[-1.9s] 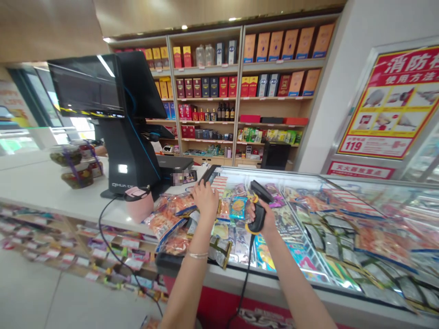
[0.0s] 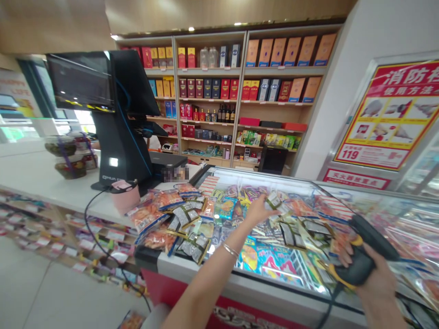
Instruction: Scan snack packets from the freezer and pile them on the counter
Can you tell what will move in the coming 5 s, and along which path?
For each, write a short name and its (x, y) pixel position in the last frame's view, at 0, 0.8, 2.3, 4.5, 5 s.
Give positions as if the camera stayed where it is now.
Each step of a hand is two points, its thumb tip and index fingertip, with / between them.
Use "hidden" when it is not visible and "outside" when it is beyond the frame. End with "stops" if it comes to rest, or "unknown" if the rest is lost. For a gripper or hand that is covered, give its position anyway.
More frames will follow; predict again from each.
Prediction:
black and yellow barcode scanner: (361, 254) (256, 215) (261, 213) hidden (332, 229)
silver snack packet with gold edges: (274, 200) (225, 187) (196, 190) hidden hidden
silver snack packet with gold edges: hidden hidden hidden (282, 238) (233, 193)
left hand: (279, 213)/(269, 200) (231, 192)/(227, 187) (204, 188)/(200, 176) (292, 241)/(278, 222) (238, 188)/(233, 186)
right hand: (358, 245)/(355, 245) (252, 206)/(251, 209) (259, 205)/(259, 209) unknown

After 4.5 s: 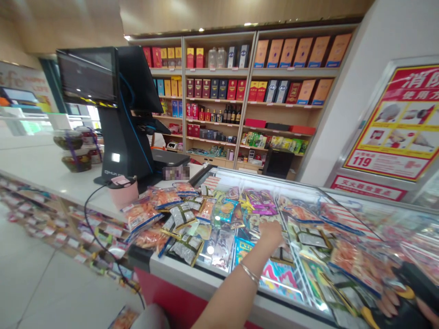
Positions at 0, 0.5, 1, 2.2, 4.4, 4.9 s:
black and yellow barcode scanner: hidden (339, 241) (248, 214) (251, 215) hidden hidden
silver snack packet with gold edges: (283, 245) (233, 195) (221, 185) (209, 181) hidden hidden
left hand: (293, 250)/(280, 228) (238, 190)/(234, 188) (218, 183)/(215, 179) (212, 184)/(204, 175) (352, 300)/(329, 269) (340, 283)/(335, 268)

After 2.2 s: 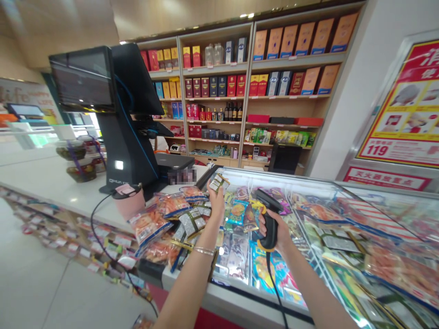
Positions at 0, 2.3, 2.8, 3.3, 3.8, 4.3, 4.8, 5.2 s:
black and yellow barcode scanner: (270, 220) hidden hidden outside (267, 209) (255, 218) stops
silver snack packet with gold edges: hidden (380, 292) (378, 285) (298, 210) (221, 178) stops
left hand: (221, 187)/(211, 178) (403, 319)/(365, 278) (384, 297)/(374, 278) (296, 212)/(300, 209) (222, 183)/(217, 178) (219, 186)/(216, 180) stops

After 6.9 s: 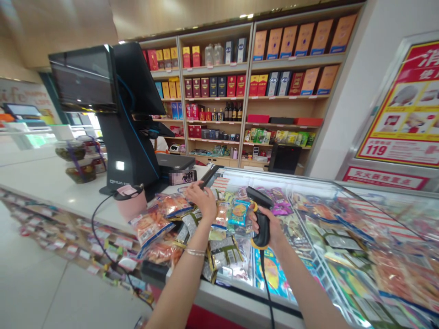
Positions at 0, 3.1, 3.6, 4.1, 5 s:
black and yellow barcode scanner: (261, 218) hidden (269, 213) (268, 219) (262, 223)
silver snack packet with gold edges: hidden (302, 214) (235, 191) (235, 190) (229, 191)
left hand: (205, 189)/(203, 183) (310, 225)/(301, 212) (233, 186)/(232, 183) (232, 189)/(230, 182) (227, 187)/(230, 184)

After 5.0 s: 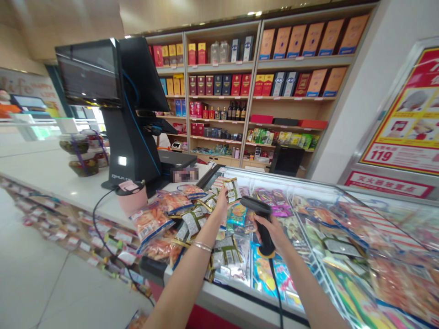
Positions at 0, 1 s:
silver snack packet with gold edges: (230, 191) (208, 199)
left hand: (228, 186)/(231, 184) (216, 194)/(214, 186)

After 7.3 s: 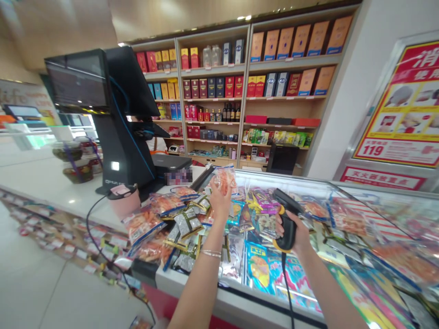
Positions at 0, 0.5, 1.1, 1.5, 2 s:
black and yellow barcode scanner: (288, 220) (266, 227) (263, 228) stops
orange snack packet with blue edge: (224, 180) (188, 190) stops
left hand: (229, 186)/(216, 178) (207, 188)/(209, 180) (210, 190)/(212, 189) stops
right hand: (285, 212)/(281, 214) (263, 220)/(260, 221) (258, 222)/(254, 220) stops

